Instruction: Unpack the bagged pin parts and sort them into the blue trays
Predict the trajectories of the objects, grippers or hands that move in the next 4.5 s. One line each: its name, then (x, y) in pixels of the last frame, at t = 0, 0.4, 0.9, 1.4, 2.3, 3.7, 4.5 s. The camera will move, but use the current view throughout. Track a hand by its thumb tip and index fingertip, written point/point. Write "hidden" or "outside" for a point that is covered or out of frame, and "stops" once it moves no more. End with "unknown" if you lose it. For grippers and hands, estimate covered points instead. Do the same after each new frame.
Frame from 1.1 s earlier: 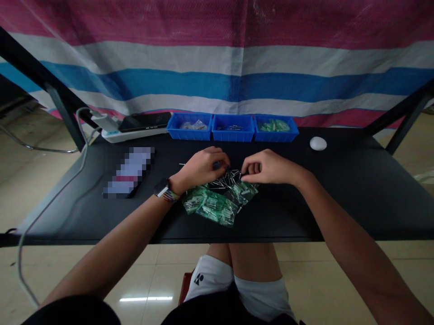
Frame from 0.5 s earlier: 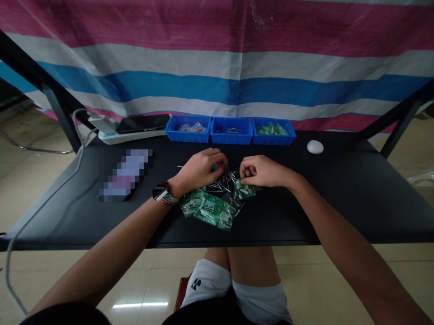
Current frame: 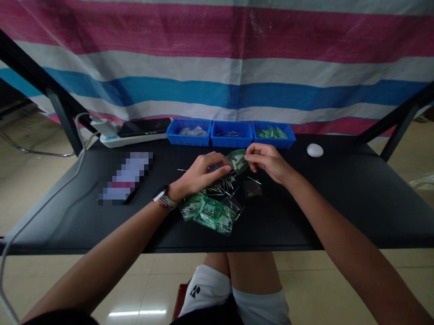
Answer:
small green bag of pins: (237, 161) (230, 156) (230, 157) (225, 157) (226, 154) (227, 156) (270, 131)
left hand: (232, 168)/(228, 173) (227, 161)/(222, 165) (230, 164)/(224, 164) (230, 167)/(224, 160) (219, 147)/(225, 162) (232, 168)/(226, 164) (226, 155)/(227, 161)
right hand: (242, 158)/(249, 159) (236, 160)/(242, 157) (231, 165)/(234, 160) (230, 164)/(232, 161) (240, 158)/(231, 156) (232, 161)/(234, 159) (259, 137)/(257, 130)

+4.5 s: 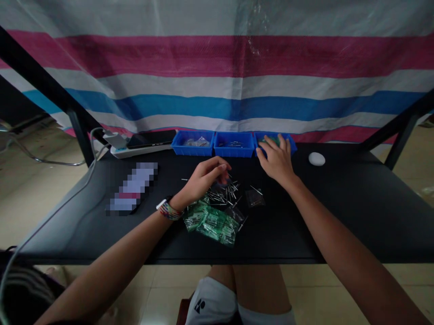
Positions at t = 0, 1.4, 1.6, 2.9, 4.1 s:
small clear plastic bag: hidden (224, 174) (231, 166) (228, 169) (228, 171)
left hand: (229, 165)/(230, 171) (216, 155)/(220, 161) (227, 164)/(226, 167) (229, 166)/(223, 171) (231, 169)/(225, 174)
right hand: (261, 147)/(259, 140) (231, 169)/(227, 170) (236, 165)/(235, 164) (229, 173)/(231, 170) (234, 168)/(234, 164)

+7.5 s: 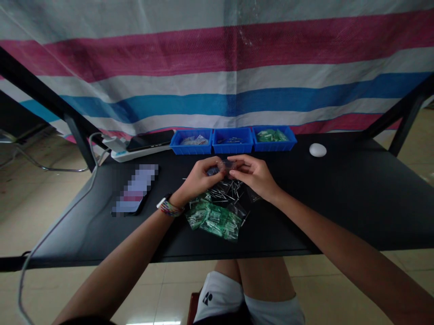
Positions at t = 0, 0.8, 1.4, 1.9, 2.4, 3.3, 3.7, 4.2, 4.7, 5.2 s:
small clear plastic bag: (224, 166) (229, 168) (228, 167) (230, 162) (230, 162) (229, 162) (229, 163) (195, 139) (198, 140) hidden
left hand: (228, 173)/(224, 176) (230, 173)/(223, 180) (222, 159)/(220, 182) (228, 165)/(225, 174) (217, 155)/(210, 181) (226, 163)/(227, 166) (224, 162)/(223, 159) (192, 143)/(187, 140) (190, 148)/(187, 143) (196, 151)/(193, 146)
right hand: (229, 172)/(227, 161) (229, 174)/(231, 171) (237, 169)/(230, 171) (240, 161)/(241, 157) (232, 165)/(238, 168) (234, 167)/(233, 154) (233, 168)/(232, 158) (228, 187)/(221, 188) (229, 185)/(220, 189) (231, 183)/(227, 186)

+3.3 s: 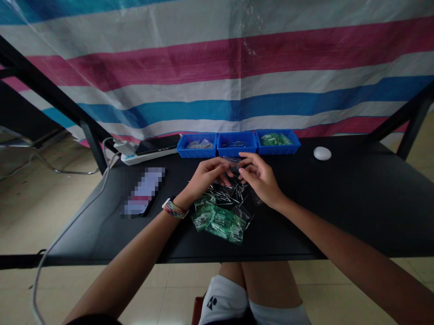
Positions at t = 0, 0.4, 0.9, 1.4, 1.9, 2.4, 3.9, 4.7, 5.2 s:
small clear plastic bag: (234, 165) (234, 166) (201, 143) (203, 144) hidden hidden hidden hidden hidden
left hand: (231, 166)/(232, 169) (229, 166)/(227, 162) (198, 146)/(194, 144) (196, 152)/(193, 147) (202, 154)/(199, 150) (205, 156)/(204, 153) (232, 168)/(229, 168) stops
right hand: (239, 170)/(238, 157) (237, 171)/(237, 162) (232, 190)/(226, 191) (233, 188)/(225, 192) (236, 186)/(231, 189) (235, 178)/(232, 182) (239, 164)/(242, 171) (241, 166)/(244, 164) (241, 164)/(242, 170)

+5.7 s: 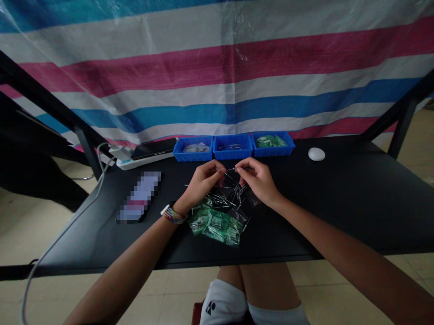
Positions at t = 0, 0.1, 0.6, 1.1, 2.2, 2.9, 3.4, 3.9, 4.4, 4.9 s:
thin metal pin: (230, 169) (230, 169) (231, 169) (245, 144) hidden hidden hidden hidden hidden hidden
left hand: (228, 170)/(224, 175) (228, 171)/(224, 173) (225, 171)/(222, 169) (224, 178)/(232, 177) (228, 173)/(226, 173) (225, 168)/(222, 177) (227, 169)/(222, 175) stops
right hand: (236, 168)/(237, 169) (235, 169)/(237, 169) (236, 169)/(240, 170) (252, 148)/(248, 147) (233, 174)/(231, 181) (233, 172)/(234, 177) (234, 169)/(236, 174) (235, 168)/(237, 175) (234, 170)/(234, 171) (236, 167)/(237, 174)

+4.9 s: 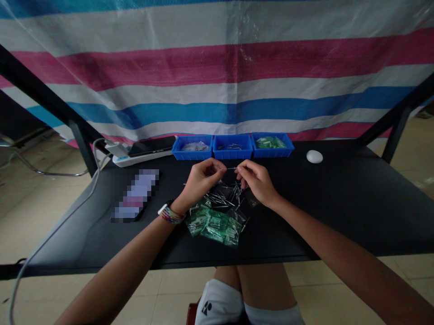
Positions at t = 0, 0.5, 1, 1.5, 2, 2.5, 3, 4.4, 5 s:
thin metal pin: (231, 168) (229, 169) (229, 170) (231, 171) (242, 152) (232, 145) hidden hidden hidden
thin metal pin: hidden hidden hidden hidden hidden hidden (237, 183) (233, 172) (232, 173)
left hand: (229, 170)/(224, 172) (223, 164)/(223, 172) (227, 169)/(224, 177) (229, 174)/(224, 174) (231, 177)/(226, 172) (226, 182)/(229, 181) (230, 184)/(232, 184) (227, 174)/(226, 175) (228, 172)/(226, 179)
right hand: (236, 167)/(237, 174) (236, 170)/(237, 174) (235, 171)/(235, 173) (235, 171)/(239, 171) (247, 155)/(250, 157) (240, 150)/(234, 149) (247, 184)/(245, 185) (238, 173)/(241, 172) (238, 176)/(240, 175)

